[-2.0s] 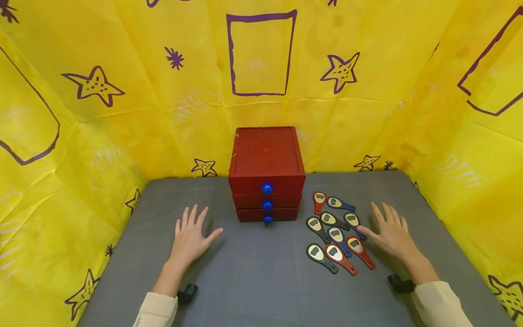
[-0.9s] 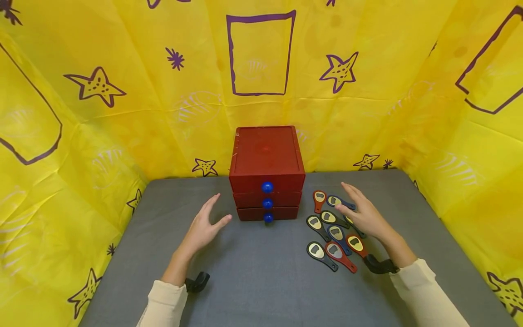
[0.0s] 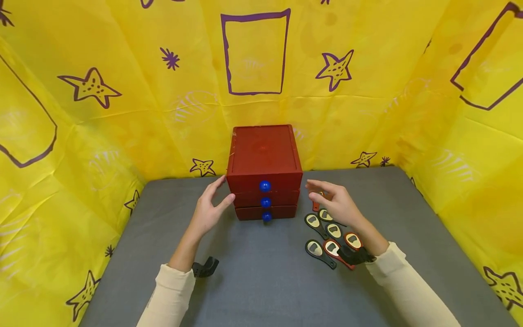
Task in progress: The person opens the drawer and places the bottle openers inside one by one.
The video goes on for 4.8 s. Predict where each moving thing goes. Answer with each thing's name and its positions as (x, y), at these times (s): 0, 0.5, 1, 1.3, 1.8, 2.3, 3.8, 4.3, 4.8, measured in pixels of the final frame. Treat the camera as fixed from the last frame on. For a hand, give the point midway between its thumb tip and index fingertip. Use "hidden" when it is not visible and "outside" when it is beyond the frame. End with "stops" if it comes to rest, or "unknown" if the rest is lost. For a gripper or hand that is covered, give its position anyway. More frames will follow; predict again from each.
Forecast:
red drawer with blue knob: (265, 183) (265, 183) (265, 183) (265, 183) (265, 185) (267, 194) (267, 210) stops
left hand: (225, 186) (224, 175) (225, 168) (225, 169) (226, 172) stops
right hand: (306, 189) (280, 190) (264, 192) (261, 191) (261, 194) (263, 215) (266, 251) (308, 240) (343, 210)

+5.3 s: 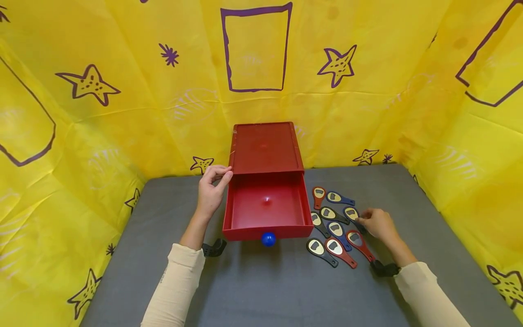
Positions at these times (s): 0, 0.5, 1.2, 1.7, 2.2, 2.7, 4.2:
blue bottle opener: (354, 217) (354, 216) (355, 217) (361, 208) (357, 184) (334, 158) (252, 212)
right hand: (359, 220) (357, 224) (360, 224) (365, 216) (363, 192) (341, 167) (255, 216)

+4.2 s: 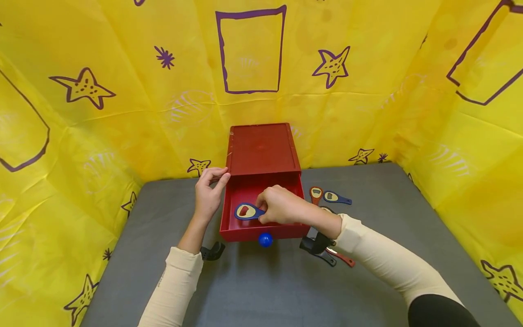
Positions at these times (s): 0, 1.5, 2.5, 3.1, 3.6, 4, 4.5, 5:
blue bottle opener: (249, 213) (244, 222) stops
red bottle opener: (355, 242) (355, 242) (355, 242) (354, 241) (354, 241) (356, 238) (359, 225) (350, 193)
right hand: (253, 217) (336, 202) (357, 240) (360, 248) (360, 249) (362, 247) (365, 234) (356, 201)

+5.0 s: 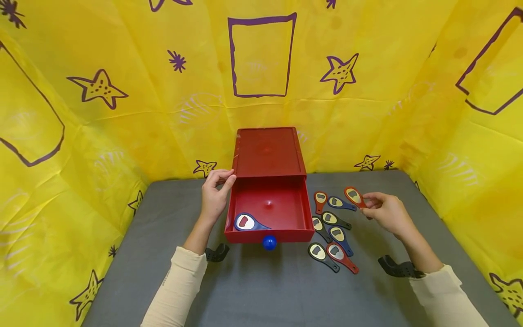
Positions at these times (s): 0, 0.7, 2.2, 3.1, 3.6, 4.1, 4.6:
red bottle opener: (355, 198) (334, 167) (270, 183) (263, 210) stops
right hand: (361, 206) (339, 173) (275, 189) (264, 210) (296, 198) (344, 202) (351, 219)

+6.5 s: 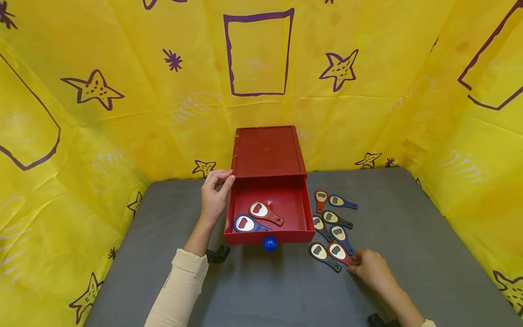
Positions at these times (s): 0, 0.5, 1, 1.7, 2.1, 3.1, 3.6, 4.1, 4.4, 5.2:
red bottle opener: (341, 254) (341, 254) (340, 254) (346, 248) (350, 229) (337, 165) (307, 166) (281, 186) (276, 194) (279, 201)
right hand: (349, 268) (348, 268) (349, 269) (354, 262) (357, 242) (346, 177) (317, 177) (292, 194) (286, 203) (281, 202)

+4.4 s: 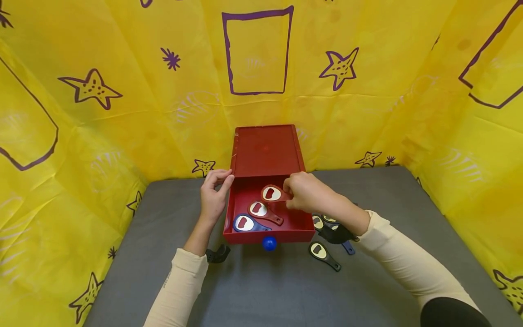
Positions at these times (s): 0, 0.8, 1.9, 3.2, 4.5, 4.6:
red drawer with blue knob: (269, 213) (269, 213) (269, 213) (269, 213) (269, 192) (269, 190)
right hand: (285, 203) (280, 202) (282, 231) (266, 261) (265, 212) (266, 206)

